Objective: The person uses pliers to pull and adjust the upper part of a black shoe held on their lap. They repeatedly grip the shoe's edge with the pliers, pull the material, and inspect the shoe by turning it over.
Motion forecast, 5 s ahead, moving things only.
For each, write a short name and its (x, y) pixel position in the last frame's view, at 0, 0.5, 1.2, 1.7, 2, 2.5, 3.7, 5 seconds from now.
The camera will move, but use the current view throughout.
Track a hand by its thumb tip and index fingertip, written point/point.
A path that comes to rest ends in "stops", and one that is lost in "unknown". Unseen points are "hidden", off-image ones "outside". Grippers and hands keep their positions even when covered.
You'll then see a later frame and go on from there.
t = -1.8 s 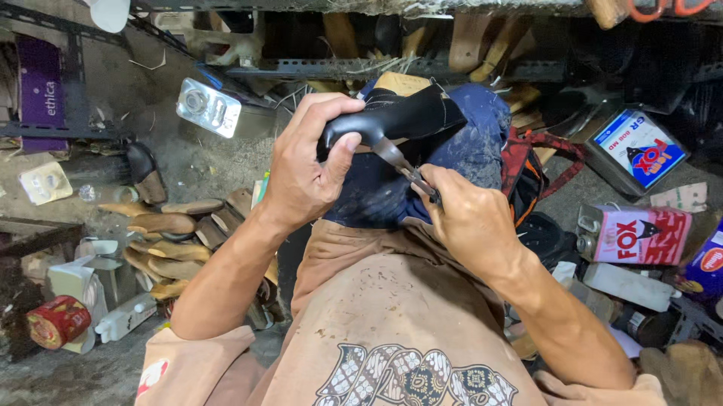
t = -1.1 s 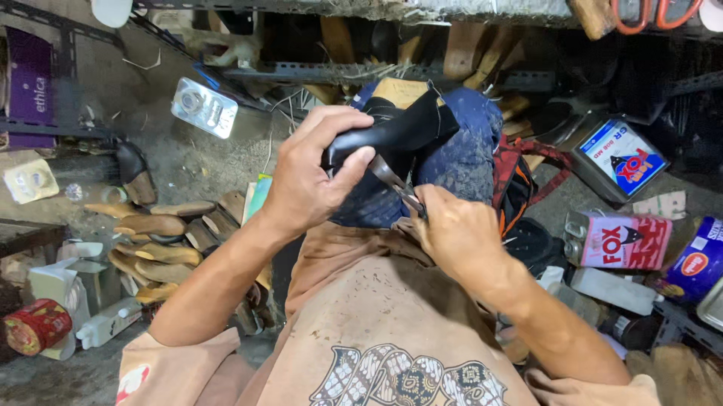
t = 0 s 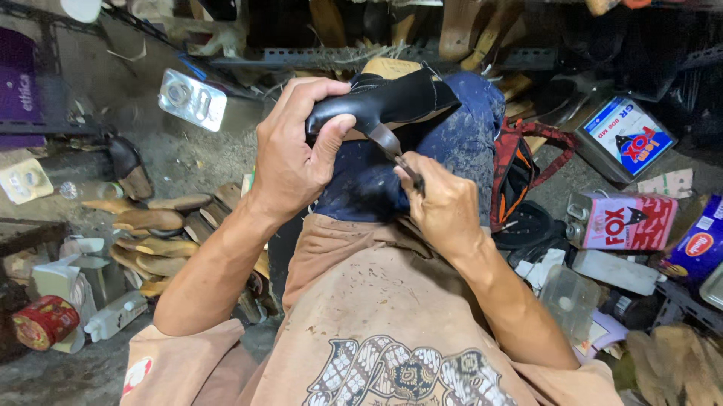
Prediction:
black leather shoe on a wooden last: (382, 101) (380, 112) (377, 119) (373, 124) (367, 133) (412, 161) (399, 153) (402, 154)
metal pliers with dark handles: (400, 161) (402, 164) (395, 181) (383, 184) (452, 258) (464, 267) stops
hammer with wooden handle: (601, 6) (601, 6) (601, 6) (601, 6) (601, 6) outside (373, 151) (378, 171)
left hand: (350, 119)/(348, 91) (355, 132)/(345, 103) (361, 143)/(344, 113) (355, 151)/(337, 124) (351, 146)/(335, 122) (388, 140)/(377, 139) (384, 161)/(376, 133) (381, 164)/(375, 133)
right hand: (401, 174)/(403, 179) (416, 190)/(405, 175) (399, 189)/(398, 189) (378, 192)/(380, 206) (459, 266)/(466, 244) outside (402, 149)/(403, 170) (414, 155)/(410, 179)

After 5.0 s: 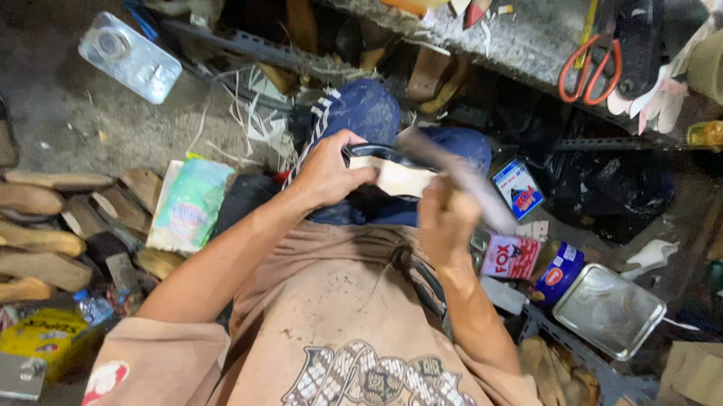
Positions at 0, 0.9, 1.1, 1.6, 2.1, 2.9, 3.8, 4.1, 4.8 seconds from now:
black leather shoe on a wooden last: (390, 173) (433, 158) (423, 159) (421, 168) (413, 164) (422, 164) (416, 166) (414, 160) (377, 164)
hammer with wooden handle: (452, 186) (534, 235) (530, 232) (603, 154) (572, 132) (586, 182) (665, 131) (638, 123) (579, 106)
left hand: (373, 178)/(365, 148) (431, 200)/(440, 164) (420, 187)/(418, 157) (417, 193)/(416, 172) (420, 192)/(417, 169) (427, 188)/(418, 162) (417, 235)/(420, 224) (385, 185)/(386, 167) (354, 139)/(391, 139)
right hand: (430, 176)/(416, 197) (496, 231)/(489, 230) (492, 233)/(485, 229) (521, 170)/(515, 162) (489, 150)/(494, 151) (520, 188)/(523, 183) (553, 128)/(550, 108) unknown

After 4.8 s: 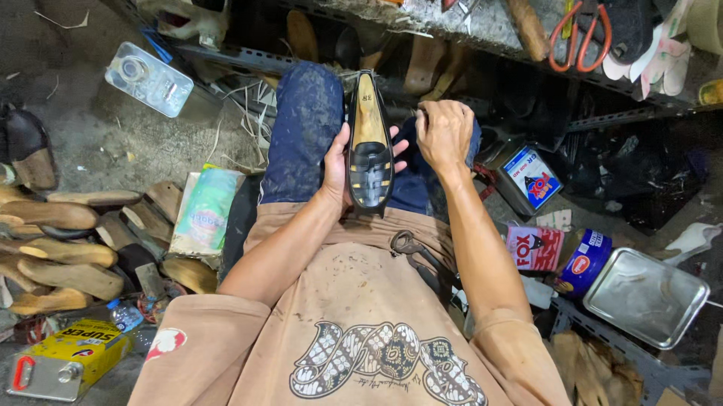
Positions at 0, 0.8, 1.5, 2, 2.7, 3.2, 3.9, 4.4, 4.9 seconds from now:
left hand: (347, 125)/(384, 123) (347, 124)/(387, 123) (351, 127)/(391, 122) (347, 124)/(389, 136) (342, 127)/(378, 140) (341, 132)/(371, 141) (340, 135)/(370, 139) (365, 129)/(402, 130) (363, 133)/(399, 128)
right hand: (418, 113)/(420, 108) (428, 111)/(427, 107) stops

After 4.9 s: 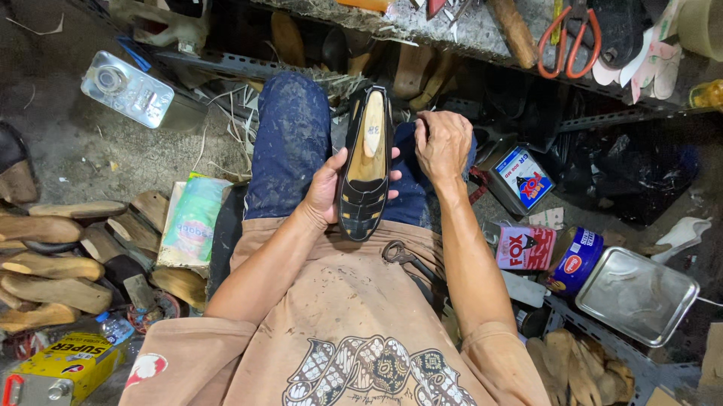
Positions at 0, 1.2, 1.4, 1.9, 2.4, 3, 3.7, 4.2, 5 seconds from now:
black leather shoe on a wooden last: (365, 162) (378, 171) (386, 163) (398, 161) (414, 161) (423, 182) (409, 155) (414, 144) (370, 122)
metal pliers with dark handles: (415, 267) (445, 275) (461, 247) (457, 207) (457, 189) (470, 227) (468, 234) (456, 225) (407, 185)
left hand: (347, 149)/(384, 143) (347, 165)/(393, 182) (375, 200)/(379, 178) (396, 133)/(388, 135) (411, 150)/(407, 153) (424, 198)/(440, 156) (421, 175)/(432, 134) (430, 169)/(430, 115) (382, 138)/(379, 84)
right hand: (419, 121)/(417, 115) (442, 273)/(441, 270) (450, 260)/(439, 273) (451, 225)/(436, 216) (459, 205)/(446, 230) (471, 242)/(453, 254) (469, 247)/(460, 244) (458, 244)/(439, 226) (415, 217)/(390, 191)

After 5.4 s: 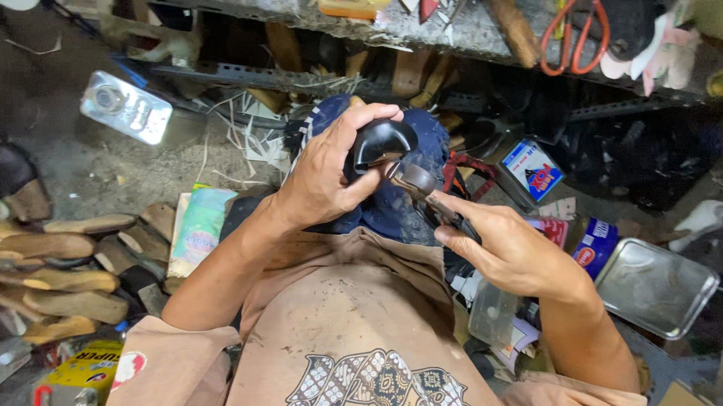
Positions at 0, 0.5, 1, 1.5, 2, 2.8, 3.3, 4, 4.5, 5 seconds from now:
black leather shoe on a wooden last: (378, 147) (406, 157) (376, 181) (363, 178) (367, 182) (363, 178) (370, 177) stops
metal pliers with dark handles: (435, 203) (435, 220) (445, 171) (482, 119) (411, 281) stops
left hand: (373, 170)/(391, 111) (408, 173)/(420, 123) (379, 180)/(391, 111) (357, 143)/(362, 117) (367, 119)/(370, 118) (369, 119)/(376, 118) (385, 150)/(383, 116) (382, 148)/(381, 122) (380, 150)/(380, 121) (344, 122)/(386, 114)
right hand: (439, 236)/(426, 194) (437, 250)/(408, 237) (444, 201)/(443, 167) (488, 150)/(477, 142) (439, 129)/(429, 114) (393, 124)/(386, 117) (388, 35)/outside (368, 1)/outside (365, 46)/outside (372, 169)/(370, 142)

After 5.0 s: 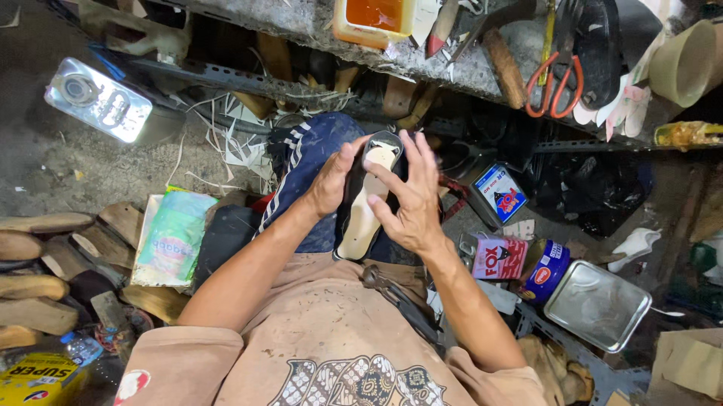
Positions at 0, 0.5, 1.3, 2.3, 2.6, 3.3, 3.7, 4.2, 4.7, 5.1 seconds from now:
black leather shoe on a wooden last: (367, 197) (373, 199) (371, 209) (368, 212) (372, 211) (373, 211) (354, 187) (369, 218) (350, 227) (354, 225)
metal pliers with dark handles: (398, 298) (398, 298) (398, 298) (398, 298) (398, 298) (391, 293) (446, 257) (387, 201) (376, 212) (363, 200)
left hand: (348, 144)/(386, 137) (363, 155)/(391, 135) (372, 162)/(397, 135) (364, 160)/(398, 136) (359, 157)/(397, 135) (385, 214)/(381, 171) (364, 197)/(367, 143) (362, 209)/(376, 193) (362, 210)/(372, 186) (343, 195)/(349, 181)
right hand: (373, 191)/(372, 164) (384, 191)/(401, 158) (406, 179)/(404, 150) (374, 193)/(383, 156) (378, 197)/(380, 166) (401, 295)/(407, 296) (426, 272)/(415, 258) (387, 199)/(397, 177) (385, 184)/(387, 180) (379, 183)/(385, 176)

